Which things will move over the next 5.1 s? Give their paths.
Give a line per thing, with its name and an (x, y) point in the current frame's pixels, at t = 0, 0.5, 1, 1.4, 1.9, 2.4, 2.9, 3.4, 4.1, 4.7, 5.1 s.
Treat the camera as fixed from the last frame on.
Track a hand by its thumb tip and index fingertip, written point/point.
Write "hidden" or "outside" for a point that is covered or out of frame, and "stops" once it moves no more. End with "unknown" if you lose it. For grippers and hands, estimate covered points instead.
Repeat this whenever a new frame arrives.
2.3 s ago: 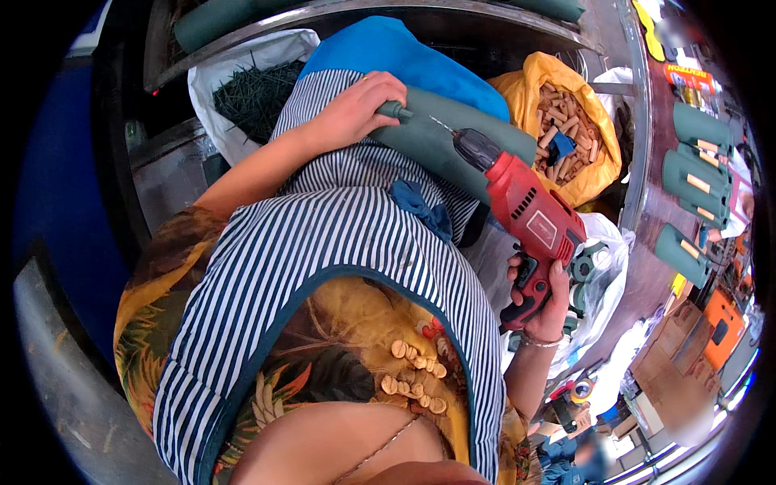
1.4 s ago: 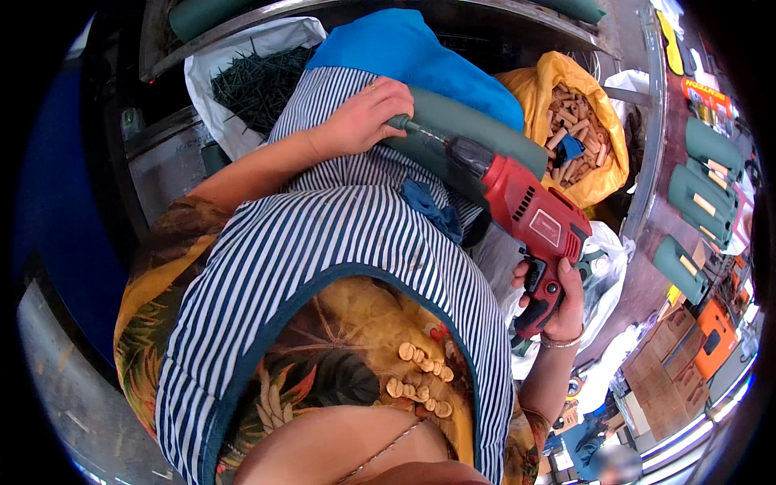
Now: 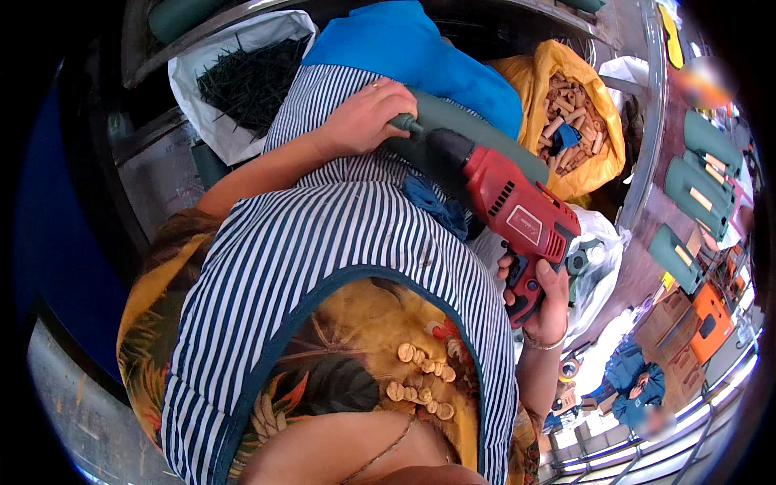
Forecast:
red electric drill: (519, 209) (592, 247) (570, 167) stops
green plastic jug body: (473, 143) (457, 153) (467, 139) (470, 144) (500, 164) (485, 167) (478, 160) (578, 148) (606, 112) (616, 115) (610, 79)
wooden handle grip: hidden hidden hidden hidden (597, 187) (442, 161) (454, 128) (535, 114) (549, 102) (559, 96) (548, 83)
green and white jug lid: hidden hidden hidden hidden hidden hidden hidden (566, 311) (624, 202) (642, 198) (639, 193)
left hand: (409, 136)/(412, 114) (393, 127)/(403, 111) (416, 98)/(403, 102) (407, 65)/(421, 82) (458, 79)/(469, 81) (431, 114)/(437, 118) (428, 129)/(457, 108) (539, 130)/(537, 140) (580, 128)/(582, 141) (587, 122)/(586, 135) (577, 119)/(577, 128)
right hand: (548, 256)/(521, 239) (580, 290)/(563, 263) (555, 177)/(550, 161) (542, 125)/(547, 135) (585, 181)/(603, 175) (442, 181)/(454, 154) (568, 268)/(577, 274) (568, 312)/(575, 306) (590, 216)/(658, 197) (636, 226)/(657, 193) (619, 182)/(657, 196)

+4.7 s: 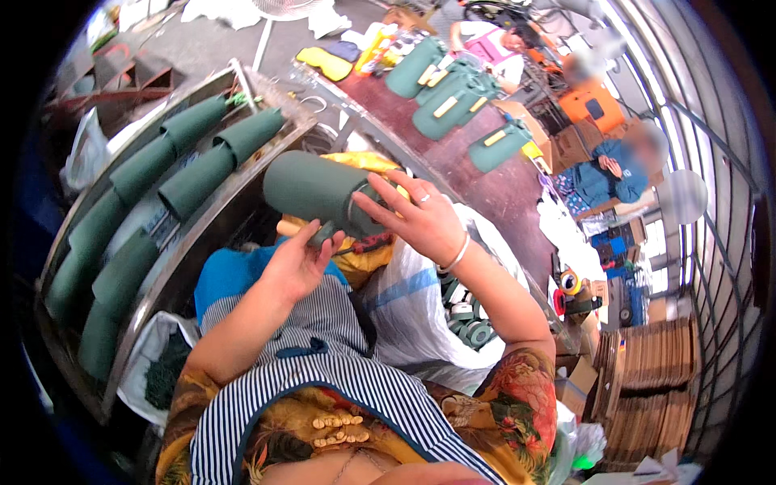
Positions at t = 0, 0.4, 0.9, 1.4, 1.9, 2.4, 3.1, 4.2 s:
green plastic jug body: (321, 192) (300, 180) (312, 183) (276, 276) (272, 261) (267, 260) (240, 271) (304, 307)
wooden handle grip: (291, 229) (282, 229) (282, 249) (244, 279) (248, 266) (249, 261) (193, 264) (228, 259)
round green jug base: hidden hidden hidden hidden hidden (514, 430) (315, 285) (399, 268)
left hand: (315, 220)/(326, 222) (314, 222)/(322, 225) (303, 258)/(292, 232) (233, 292)/(224, 272) (240, 287)/(231, 269) (229, 290)/(220, 264) (181, 287)/(174, 265) (194, 301)/(193, 262)
right hand: (392, 217)/(362, 198) (354, 221)/(390, 181) (362, 254)/(335, 256) (467, 434)/(478, 438) (456, 427)/(466, 430) (498, 413)/(507, 418) (325, 308)/(328, 280) (409, 300)/(394, 248)

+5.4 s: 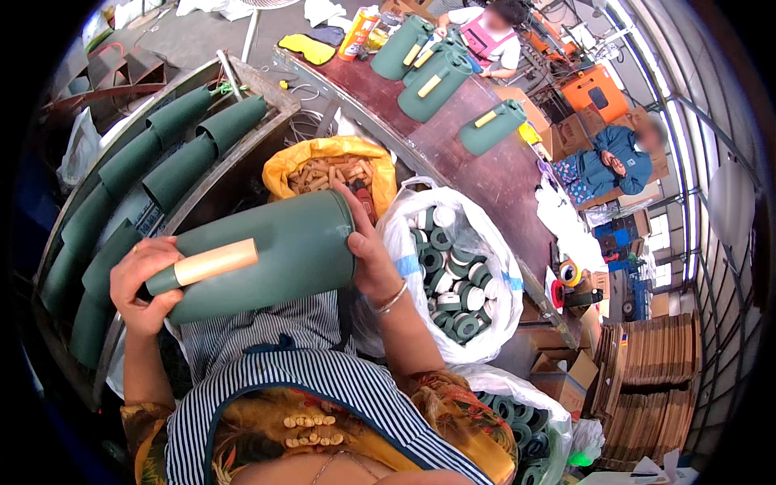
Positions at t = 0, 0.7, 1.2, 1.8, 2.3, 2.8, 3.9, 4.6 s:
green plastic jug body: (261, 257) (266, 261) (250, 270) (231, 263) (251, 257) (241, 232) (264, 254) (262, 298)
wooden handle grip: (216, 262) (207, 187) (204, 201) (169, 205) (182, 207) (172, 176) (202, 207) (250, 353)
round green jug base: (347, 236) (343, 245) (349, 257) (295, 240) (342, 225) (329, 203) (353, 226) (365, 267)
left hand: (180, 290)/(172, 252) (168, 214)/(187, 198) (180, 208)/(198, 204) (150, 220)/(168, 218) (161, 223)/(171, 208) (149, 217)/(151, 194) (180, 235)/(189, 215) (233, 358)/(223, 310)
right hand: (355, 235)/(335, 187) (354, 323)/(332, 226) (351, 330)/(324, 246) (404, 287)/(370, 172) (357, 249)/(334, 187) (361, 239)/(348, 172) (349, 254)/(340, 188) (337, 197)/(282, 206)

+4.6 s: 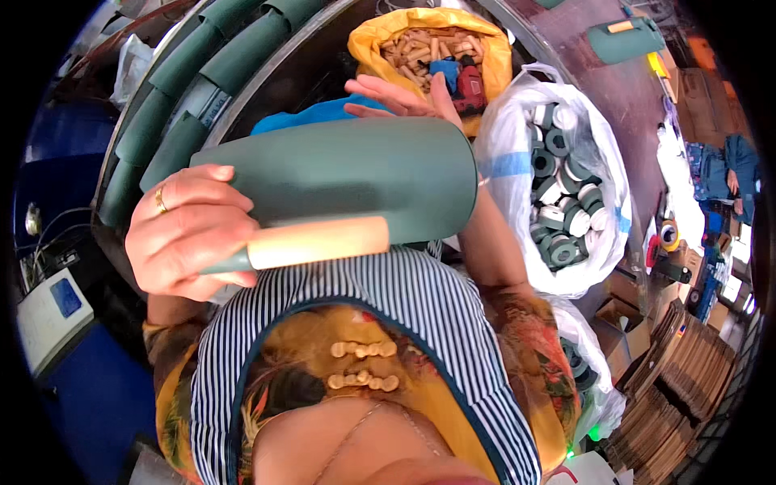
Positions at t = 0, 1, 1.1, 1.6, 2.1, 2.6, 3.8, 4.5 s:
green plastic jug body: (339, 182) (599, 161) (526, 114) (601, 65) (597, 25) stops
wooden handle grip: (318, 241) (430, 151) (449, 137) (589, 47) (493, 30) stops
green plastic jug body: hidden hidden hidden hidden (240, 329) (299, 356) (271, 202) (227, 233)
green plastic jug body: (173, 152) (173, 152) (173, 152) (173, 152) (173, 152) (173, 152) (173, 152) (217, 119)
left hand: (262, 283)/(247, 226) (410, 151)/(445, 108) (503, 85)/(568, 69) (252, 310)/(242, 305) (263, 331)/(253, 330) (313, 346)/(310, 348) (230, 231)/(243, 215) (206, 297)/(206, 278)
right hand: (438, 73)/(362, 80) (417, 154)/(440, 102) (480, 93)/(482, 90) (603, 56)/(610, 60) (526, 39)/(538, 28) outside (276, 217)/(245, 221) (234, 80)/(241, 80)

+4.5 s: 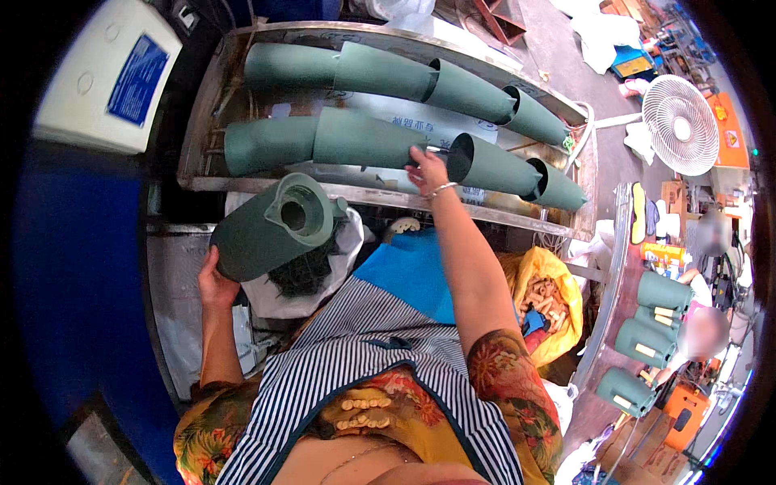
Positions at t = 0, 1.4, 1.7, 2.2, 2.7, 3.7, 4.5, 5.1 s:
green plastic jug body: (273, 228) (582, 257) (550, 243) (408, 79) (540, 196) (601, 419) (542, 366) (519, 391)
small blue cloth: (533, 323) (533, 323) (533, 323) (530, 324) (572, 332) (551, 370) (490, 399) (519, 355)
green plastic jug body: (367, 138) (388, 140) (396, 147) (412, 164) stops
left hand: (210, 246)/(225, 233) (365, 112)/(343, 102) (534, 193)/(526, 166) (398, 84)/(395, 57) (509, 177)/(522, 152) (531, 435)/(535, 429) (516, 353)/(528, 334) (491, 403)/(498, 396)
right hand: (412, 145)/(414, 148) (571, 274)/(582, 269) (512, 269)/(515, 268) (526, 326)/(532, 320) (586, 351)/(584, 347) (611, 361)/(612, 345) (548, 355)/(551, 332) (550, 357)/(552, 350)

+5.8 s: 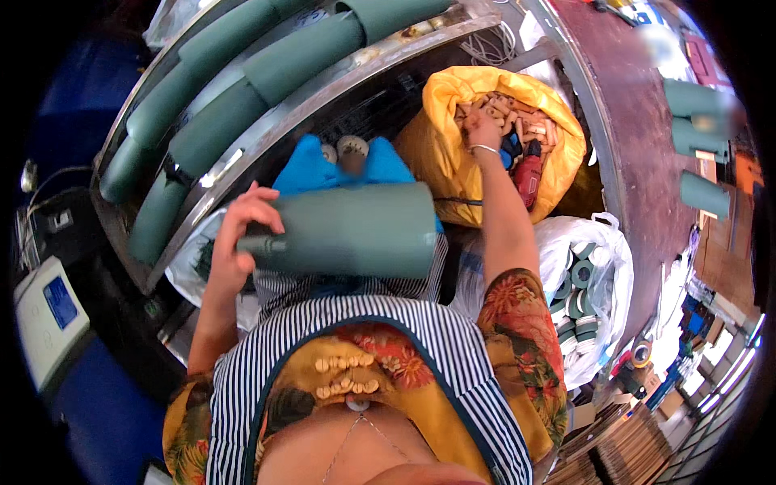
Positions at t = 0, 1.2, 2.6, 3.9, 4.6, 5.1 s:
red electric drill: (527, 177) (530, 185) (455, 332) (446, 319) (444, 315) (439, 318)
green plastic jug body: (349, 230) (371, 271) (378, 265) (379, 269) stops
left hand: (249, 267)/(270, 222) (312, 272)/(311, 262) (302, 225)/(324, 233) (310, 232)/(331, 240) (311, 237)/(326, 238) (314, 240)/(329, 243)
right hand: (475, 125)/(472, 114) (509, 184)/(510, 178) (498, 363)/(476, 341) (489, 352)/(471, 334) (486, 344)/(472, 332) (481, 347)/(468, 334)

